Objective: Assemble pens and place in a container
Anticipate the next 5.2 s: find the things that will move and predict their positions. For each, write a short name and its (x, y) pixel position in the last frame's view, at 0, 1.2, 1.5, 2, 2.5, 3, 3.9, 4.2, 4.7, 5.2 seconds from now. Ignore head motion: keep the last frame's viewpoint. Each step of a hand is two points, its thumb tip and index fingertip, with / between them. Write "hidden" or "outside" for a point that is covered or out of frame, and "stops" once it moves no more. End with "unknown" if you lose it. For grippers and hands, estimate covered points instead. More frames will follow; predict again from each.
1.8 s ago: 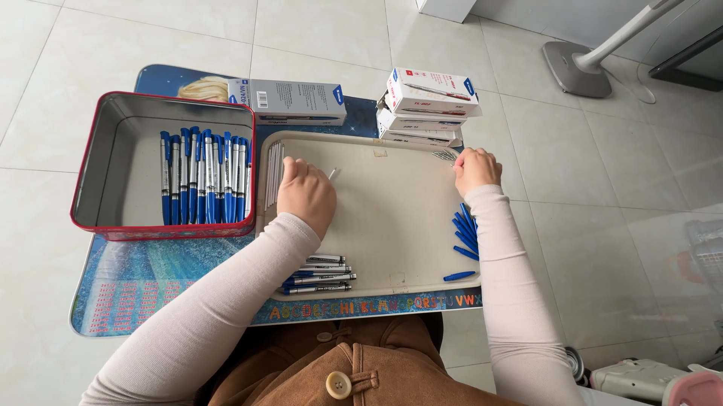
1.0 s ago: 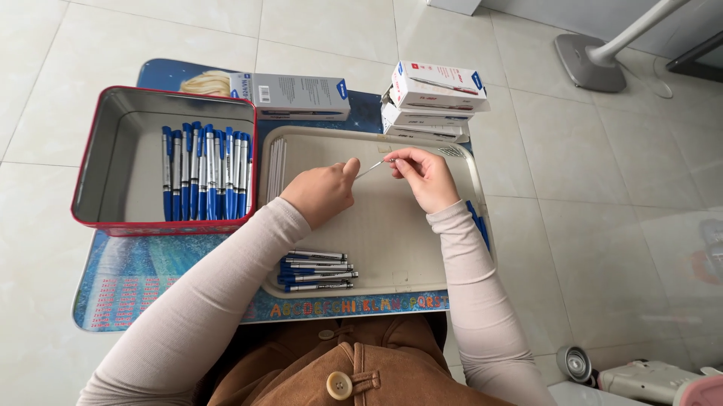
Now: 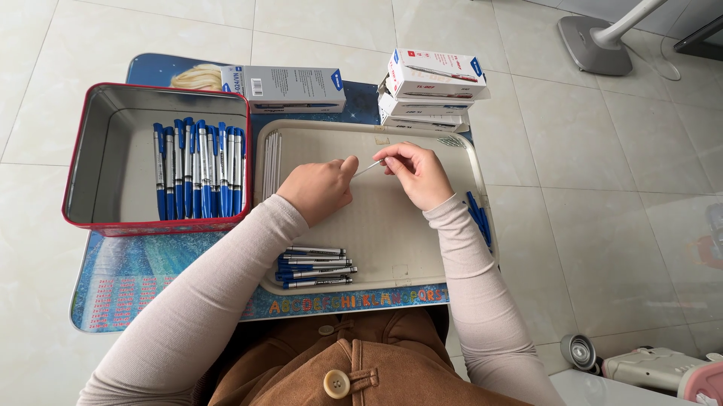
thin white ink refill: (363, 170) (368, 176) (363, 173) (361, 172) (367, 177) (414, 135) (382, 163) (377, 165) hidden hidden
blue pen grip section: hidden (451, 254) (419, 187) (406, 176) (394, 181) (417, 158) (411, 171) (408, 172) (393, 183) (395, 181)
silver pen barrel with blue clip: hidden hidden hidden hidden hidden hidden (338, 154) (343, 158) (359, 177) (363, 173)
left hand: (340, 188)/(344, 176) (353, 183)/(355, 180) (341, 176)/(347, 174) (331, 171)/(339, 177) (341, 172)/(346, 180) (349, 259)/(345, 244) (336, 157)/(342, 151) (343, 161)/(346, 156) (363, 180)/(361, 175) (369, 176)/(365, 172)
right hand: (386, 157)/(376, 157) (459, 260)/(456, 255) (421, 192)/(420, 185) (404, 180)/(405, 175) (392, 186)/(391, 179) (420, 165)/(418, 156) (411, 173)/(407, 167) (409, 174)/(403, 166) (387, 185)/(384, 174) (389, 183)/(388, 178)

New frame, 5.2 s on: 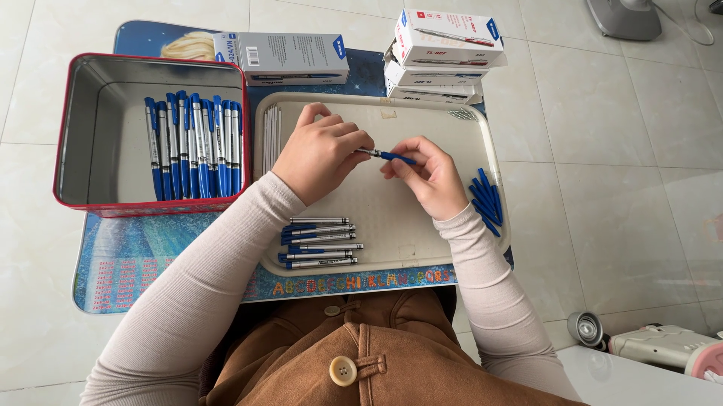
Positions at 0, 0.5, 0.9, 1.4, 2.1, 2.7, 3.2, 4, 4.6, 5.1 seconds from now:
blue pen grip section: (398, 158) (399, 158) (394, 159) (396, 160) (397, 173) (380, 203) (378, 203) (378, 203) (378, 203) (396, 180)
silver pen barrel with blue clip: (361, 150) (364, 152) (366, 154) (366, 156) (367, 120) (345, 156) (351, 159) (350, 159) (349, 155) (360, 157)
left hand: (368, 153)/(364, 149) (370, 153)/(366, 149) (371, 155)/(369, 150) (373, 157)/(370, 153) (301, 84)/(360, 71) (333, 121)/(388, 140) (342, 121)/(394, 117) (339, 125)/(388, 123) (332, 120)/(386, 123) (380, 133)/(385, 134)
right hand: (390, 160)/(389, 154) (388, 163)/(388, 147) (397, 152)/(386, 162) (393, 158)/(386, 163) (398, 162)/(385, 170) (378, 195)/(368, 199) (375, 199)/(367, 202) (375, 198)/(365, 201) (375, 196)/(365, 200) (395, 175)/(385, 171)

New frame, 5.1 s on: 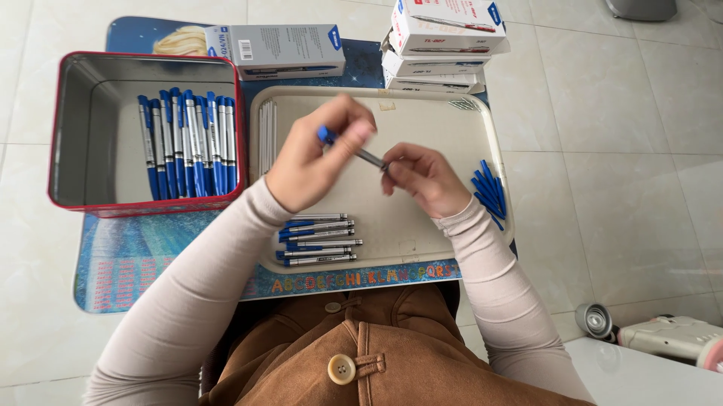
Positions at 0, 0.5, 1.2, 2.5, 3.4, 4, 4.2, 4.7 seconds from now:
silver pen barrel with blue clip: (355, 149) (147, 107) (156, 126) stops
thin white ink refill: hidden hidden hidden (315, 130) (367, 134) (366, 133) (367, 135) (367, 145)
small metal spring: hidden hidden hidden hidden hidden (385, 128) (386, 129) (379, 144)
left hand: (371, 123)/(377, 124) (159, 149)/(176, 148) (279, 144)/(283, 146) (290, 149)/(294, 150) (352, 156)/(354, 143) (341, 144)/(349, 138) (342, 145)/(349, 140) (342, 146)/(349, 147)
right hand: (391, 166)/(381, 162) (409, 146)/(405, 140) (404, 148)/(398, 147) (452, 113)/(455, 108) (430, 123)/(420, 117) (397, 129)/(388, 123) (395, 128)/(386, 123) (383, 143)/(374, 136)

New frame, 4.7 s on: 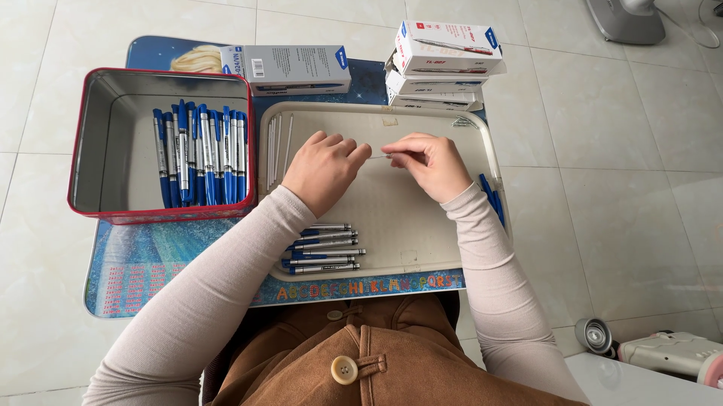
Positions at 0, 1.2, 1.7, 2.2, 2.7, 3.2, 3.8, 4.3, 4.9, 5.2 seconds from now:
thin white ink refill: (375, 157) (375, 159) (355, 137) (355, 141) (363, 152) (407, 106) (368, 136) (368, 137) hidden hidden
blue pen grip section: hidden (463, 226) (397, 142) (396, 146) (383, 155) (406, 132) (402, 142) (402, 143) (389, 154) (386, 160)
silver pen barrel with blue clip: (323, 227) (323, 227) (323, 227) (323, 227) (323, 227) (328, 226) (329, 133) (331, 134) (347, 151) (348, 158)
small metal spring: (386, 156) (393, 157) (369, 137) (369, 141) hidden hidden hidden hidden hidden hidden
left hand: (351, 158)/(358, 159) (356, 156)/(359, 160) (334, 132)/(342, 135) (333, 136)/(341, 140) (347, 146)/(352, 151) (330, 226)/(334, 219) (318, 136)/(330, 129) (321, 135)/(332, 131) (344, 153)/(350, 151) (352, 160)/(352, 157)
right hand: (390, 155)/(382, 148) (466, 229)/(468, 224) (400, 144)/(392, 139) (397, 147)/(389, 142) (382, 158)/(375, 149) (407, 137)/(403, 128) (400, 145)/(393, 135) (398, 144)/(392, 134) (381, 156)/(374, 145) (375, 164)/(368, 152)

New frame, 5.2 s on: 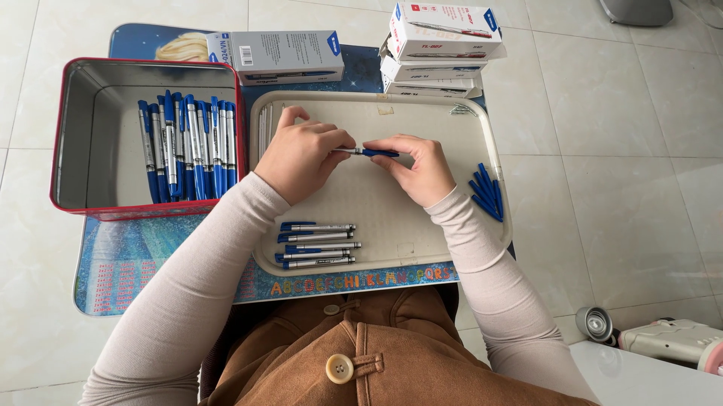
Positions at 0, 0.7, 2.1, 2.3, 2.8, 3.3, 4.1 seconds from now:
blue pen grip section: (382, 152) (380, 158) (375, 156) (376, 156) (380, 158) (379, 160) (369, 191)
silver pen barrel with blue clip: (343, 150) (359, 156) (356, 155) (356, 154) (355, 156) (352, 158) (321, 139)
left hand: (347, 153)/(346, 150) (363, 156)/(360, 156) (357, 154)/(358, 152) (357, 156)/(358, 151) (357, 159)/(355, 154) (355, 160)/(351, 157) (276, 101)/(365, 149)
right hand: (370, 156)/(363, 144) (382, 143)/(375, 149) (372, 149)/(367, 164) (375, 148)/(372, 172) (370, 153)/(367, 169) (361, 164)/(363, 156) (363, 181)/(349, 194)

